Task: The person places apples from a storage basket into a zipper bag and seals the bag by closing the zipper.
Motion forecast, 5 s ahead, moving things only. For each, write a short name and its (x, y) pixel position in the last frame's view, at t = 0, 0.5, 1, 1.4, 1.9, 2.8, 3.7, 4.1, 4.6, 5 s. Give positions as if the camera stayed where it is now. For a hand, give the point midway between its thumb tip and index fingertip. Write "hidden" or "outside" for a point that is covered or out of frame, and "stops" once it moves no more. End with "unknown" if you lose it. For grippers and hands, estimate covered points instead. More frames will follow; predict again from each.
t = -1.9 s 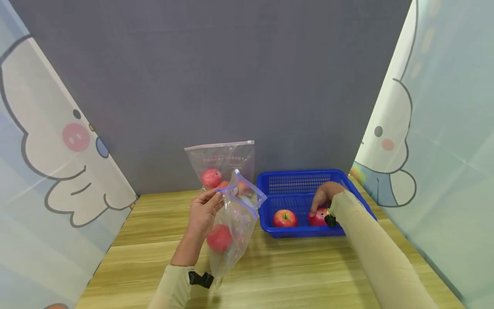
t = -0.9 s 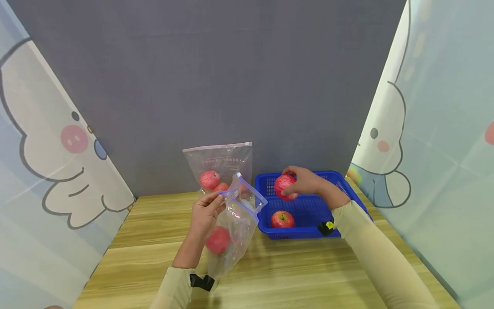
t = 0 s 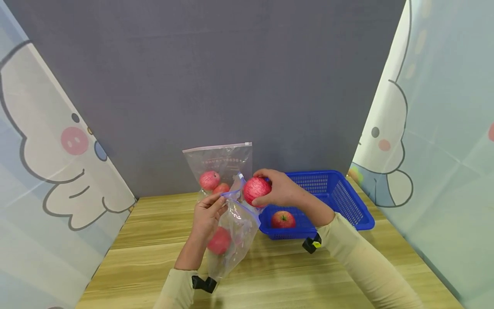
clear zipper bag with blue zip strip: (234, 227) (233, 227) (233, 228) (233, 229) (233, 228) (229, 217) stops
red apple: (257, 191) (255, 197) (253, 199) (249, 203) (235, 227) (235, 213) stops
red-orange apple: (283, 221) (283, 221) (283, 221) (283, 221) (283, 221) (283, 221) (283, 221) (283, 219) (282, 204) (282, 185)
left hand: (221, 199) (221, 198) (221, 198) (220, 198) (218, 197) (201, 186) (206, 191) stops
right hand: (252, 192) (250, 199) (248, 201) (248, 200) (255, 195) (275, 216) (277, 228) (277, 225) (277, 207) (277, 185)

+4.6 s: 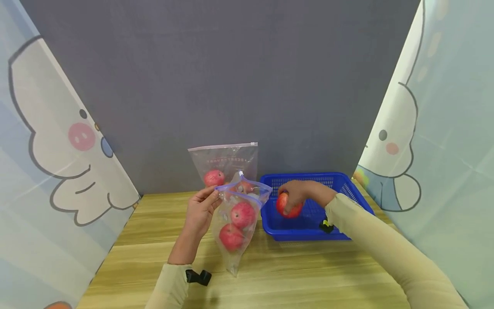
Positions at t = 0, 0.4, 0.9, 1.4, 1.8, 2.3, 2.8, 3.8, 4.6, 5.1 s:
clear zipper bag with blue zip strip: (238, 219) (237, 219) (238, 219) (238, 220) (237, 222) (237, 222) (237, 224) (234, 227) (234, 233) (234, 233)
red apple: (242, 215) (242, 214) (243, 214) (243, 216) (244, 218) (244, 219) (230, 217) (224, 220) (219, 232) (218, 237)
red-orange apple: (289, 205) (289, 186) (270, 181) (259, 183) (259, 190) (259, 192) (246, 236) (242, 227) (240, 228) (238, 230)
red apple: (232, 237) (231, 237) (233, 237) (233, 237) (232, 239) (232, 239) (222, 241) (223, 243) (230, 255) (235, 258)
left hand: (215, 191) (215, 192) (216, 192) (216, 193) (217, 194) (217, 194) (219, 198) (215, 197) (205, 207) (193, 209)
right hand: (282, 208) (283, 187) (264, 180) (254, 184) (254, 191) (253, 194) (253, 197) (255, 221) (254, 204) (252, 203)

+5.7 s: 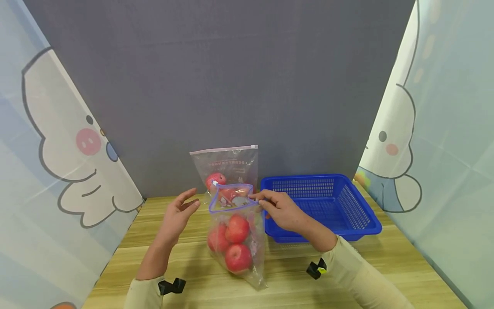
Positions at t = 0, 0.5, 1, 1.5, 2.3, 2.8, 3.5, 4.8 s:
clear zipper bag with blue zip strip: (236, 233) (237, 234) (239, 235) (239, 236) (237, 241) (238, 245) (252, 248) (257, 247)
red apple: (219, 239) (220, 239) (222, 240) (222, 241) (214, 256) (217, 266) (233, 271) (237, 274)
red-orange apple: (237, 229) (237, 231) (239, 232) (241, 234) (233, 243) (236, 252) (251, 255) (254, 261)
red apple: (239, 258) (238, 261) (238, 263) (240, 264) (244, 269) (257, 269) (275, 268) (278, 274)
left hand: (195, 198) (205, 189) (213, 187) (217, 193) (196, 200) (182, 217) (192, 227) (204, 224)
right hand: (255, 206) (256, 211) (257, 213) (260, 215) (270, 220) (291, 219) (307, 212) (225, 230)

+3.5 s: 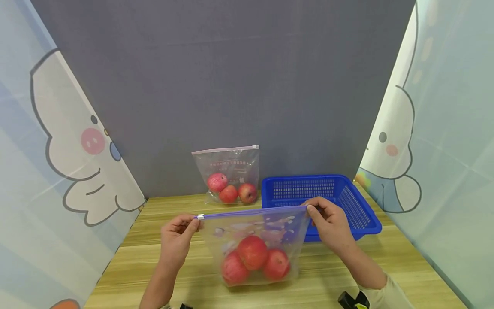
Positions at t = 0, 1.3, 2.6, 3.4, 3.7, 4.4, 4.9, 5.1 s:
left hand: (195, 224) (206, 222) (208, 223) (205, 224) (205, 223) (204, 224) (200, 226) (199, 227)
right hand: (308, 211) (228, 227) (211, 221) (224, 221) (231, 221) (247, 220) (262, 219) (268, 219)

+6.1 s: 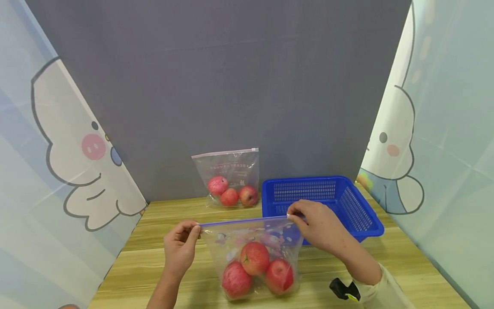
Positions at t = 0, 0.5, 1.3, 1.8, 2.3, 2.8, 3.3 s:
clear zipper bag with blue zip strip: (254, 254) (251, 255) (251, 254) (223, 241) (209, 223) (220, 206) (226, 196)
red apple: (237, 280) (235, 280) (234, 280) (207, 266) (195, 248) (207, 228) (213, 218)
red-orange apple: (254, 258) (252, 259) (251, 258) (226, 247) (213, 228) (222, 213) (227, 204)
red apple: (279, 276) (277, 276) (277, 276) (252, 259) (237, 238) (243, 222) (246, 215)
left hand: (195, 232) (190, 234) (193, 232) (158, 221) (150, 201) (172, 185) (185, 171)
right hand: (290, 222) (298, 221) (291, 218) (260, 205) (243, 183) (251, 173) (254, 163)

